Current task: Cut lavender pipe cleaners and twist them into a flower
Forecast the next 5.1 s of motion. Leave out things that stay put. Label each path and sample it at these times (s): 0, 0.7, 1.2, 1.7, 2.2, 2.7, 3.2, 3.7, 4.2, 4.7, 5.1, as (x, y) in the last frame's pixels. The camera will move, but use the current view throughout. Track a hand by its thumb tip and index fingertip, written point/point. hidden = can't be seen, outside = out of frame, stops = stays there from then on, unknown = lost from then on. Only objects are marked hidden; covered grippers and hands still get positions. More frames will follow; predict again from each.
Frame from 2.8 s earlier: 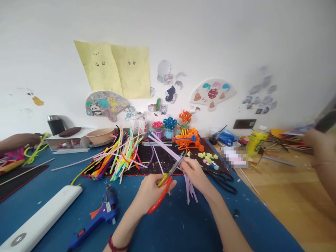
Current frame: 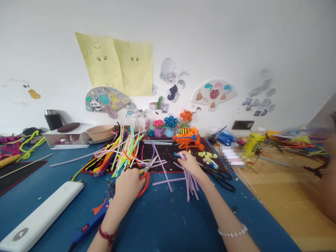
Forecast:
red and yellow scissors: (143, 175) (138, 188) (132, 191) stops
bunch of long lavender pipe cleaners: (183, 165) (187, 167) (188, 165) (190, 167) (188, 169) hidden hidden hidden hidden hidden hidden
long lavender pipe cleaner: (163, 167) (163, 167) (163, 167) (163, 167) (163, 167) (163, 167) (163, 167) (163, 167) (161, 166) (175, 148) (180, 141)
short lavender pipe cleaner: (169, 181) (169, 181) (172, 183) (173, 168) (177, 169) hidden hidden hidden hidden hidden hidden
short lavender pipe cleaner: (155, 165) (155, 165) (155, 165) (155, 165) (155, 165) (160, 166) (163, 155) (179, 164) hidden hidden hidden
short lavender pipe cleaner: (153, 162) (153, 162) (153, 162) (153, 162) (153, 162) (160, 162) (162, 154) (180, 167) hidden hidden hidden
left hand: (144, 173)/(137, 179) (138, 190)/(137, 188) (168, 182)/(170, 184) (172, 167)/(173, 170) (173, 163)/(174, 166) (158, 165)/(159, 164) (159, 157)/(159, 158) (177, 154)/(176, 158) (166, 169)/(164, 171) (176, 162)/(177, 164) (177, 157)/(174, 158)
right hand: (180, 159)/(178, 156) (182, 160)/(182, 160) (184, 161)/(184, 153) (186, 151)/(187, 153) (180, 158)/(178, 157) (181, 163)/(180, 156) (181, 163)/(181, 163) (175, 161)/(175, 166) (185, 160)/(188, 164) (175, 156)/(171, 160) (177, 155)/(178, 166)

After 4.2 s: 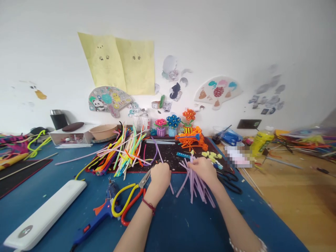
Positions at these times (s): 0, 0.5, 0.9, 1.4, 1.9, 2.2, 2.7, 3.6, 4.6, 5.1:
long lavender pipe cleaner: (164, 167) (178, 148) (183, 141) (167, 152) (209, 131) (191, 132) (195, 134) (168, 145) (153, 159) (155, 158)
short lavender pipe cleaner: hidden hidden hidden hidden hidden hidden (188, 168) (162, 145) (154, 142) (156, 143)
left hand: (169, 170)/(166, 171) (179, 163)/(180, 165) (180, 158)/(177, 159) (162, 146)/(161, 150) (169, 162)/(171, 166) (187, 172)/(183, 176) (190, 173)/(186, 173) (164, 146)/(162, 148) (156, 144)/(155, 146) (158, 145)/(157, 146)
right hand: (188, 161)/(191, 165) (178, 156)/(173, 160) (180, 155)/(181, 167) (186, 158)/(183, 162) (210, 145)/(203, 146) (198, 146)/(194, 150) (194, 147)/(192, 148) (178, 157)/(176, 161) (170, 165)/(169, 168) (171, 163)/(168, 166)

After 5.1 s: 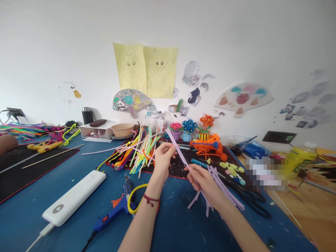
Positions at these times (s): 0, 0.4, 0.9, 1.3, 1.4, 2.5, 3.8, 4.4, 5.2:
red and yellow scissors: (143, 191) (143, 191) (143, 191) (143, 191) (143, 191) (143, 191) (143, 191) (154, 190) (177, 168)
long lavender pipe cleaner: (183, 158) (184, 158) (185, 158) (191, 156) (195, 154) (229, 153) (218, 153) (198, 155) (202, 148)
short lavender pipe cleaner: (174, 144) (177, 145) (178, 145) (178, 146) (177, 147) (179, 150) (200, 184) hidden hidden
left hand: (177, 147)/(175, 148) (179, 147)/(176, 148) (180, 147)/(177, 148) (179, 147)/(177, 148) (179, 147)/(177, 148) (183, 151)/(180, 152) (201, 169)/(203, 172) (149, 192)/(147, 194) (179, 185)/(172, 168)
right hand: (189, 168)/(185, 170) (188, 165)/(185, 169) (188, 164)/(185, 168) (193, 161)/(190, 166) (196, 160)/(194, 164) (241, 150)/(235, 149) (219, 151)/(214, 153) (205, 164)/(202, 169) (211, 158)/(206, 162)

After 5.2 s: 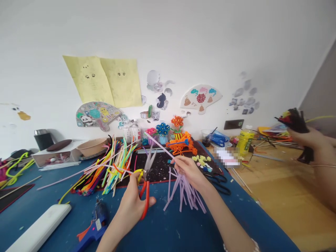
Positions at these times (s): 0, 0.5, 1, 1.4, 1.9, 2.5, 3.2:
red and yellow scissors: (143, 179) (150, 189) (149, 190) (149, 190) (149, 192) (151, 194) (152, 194)
long lavender pipe cleaner: (167, 152) (163, 155) (158, 161) (158, 162) (156, 164) stops
left hand: (151, 194)/(144, 179) (158, 194)/(152, 194) (160, 195)/(152, 197) (159, 194)/(152, 197) (160, 195)/(155, 199) (163, 196)/(156, 205) (164, 197)/(156, 208)
right hand: (175, 159)/(172, 165) (170, 162)/(170, 170) (165, 166)/(167, 175) (165, 167)/(165, 175) (165, 167)/(168, 177) (169, 169)/(168, 177) (169, 170)/(169, 180)

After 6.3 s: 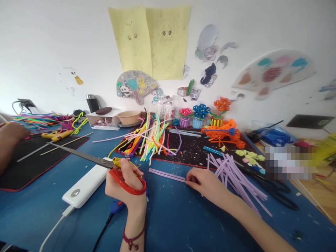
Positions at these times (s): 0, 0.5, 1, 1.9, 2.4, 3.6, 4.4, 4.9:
red and yellow scissors: (111, 166) (116, 165) (154, 166) (196, 166) (193, 166) stops
bundle of short lavender pipe cleaners: (234, 177) (234, 177) (234, 177) (234, 177) (234, 177) (231, 175) (236, 176) (249, 160)
long lavender pipe cleaner: (168, 174) (169, 174) (164, 175) (226, 144) (216, 148) hidden hidden hidden
right hand: (187, 182)/(190, 184) (192, 182)/(191, 178) (169, 181)/(171, 178) (230, 150)/(228, 147) (228, 158)/(226, 151) (237, 157)/(236, 160) (220, 162)/(223, 169) (235, 153)/(238, 147)

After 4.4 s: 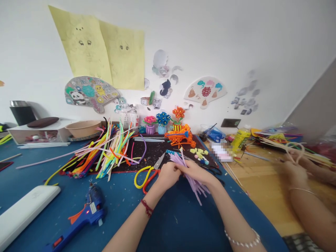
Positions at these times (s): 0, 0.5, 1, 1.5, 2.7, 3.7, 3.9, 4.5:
bundle of short lavender pipe cleaners: (188, 174) (192, 158) (183, 159) (179, 156) (184, 179) stops
left hand: (177, 170)/(181, 175) (170, 154)/(172, 154) (185, 163)/(180, 163) (172, 156)/(173, 162) (177, 155)/(175, 162) (181, 162)/(178, 166) (183, 167)/(177, 170) (183, 167)/(175, 168)
right hand: (175, 165)/(179, 170) (182, 155)/(185, 149) (174, 171)/(173, 164) (177, 160)/(175, 153) (175, 164)/(176, 171) (177, 161)/(181, 172) (176, 162)/(183, 173) (176, 163)/(183, 173)

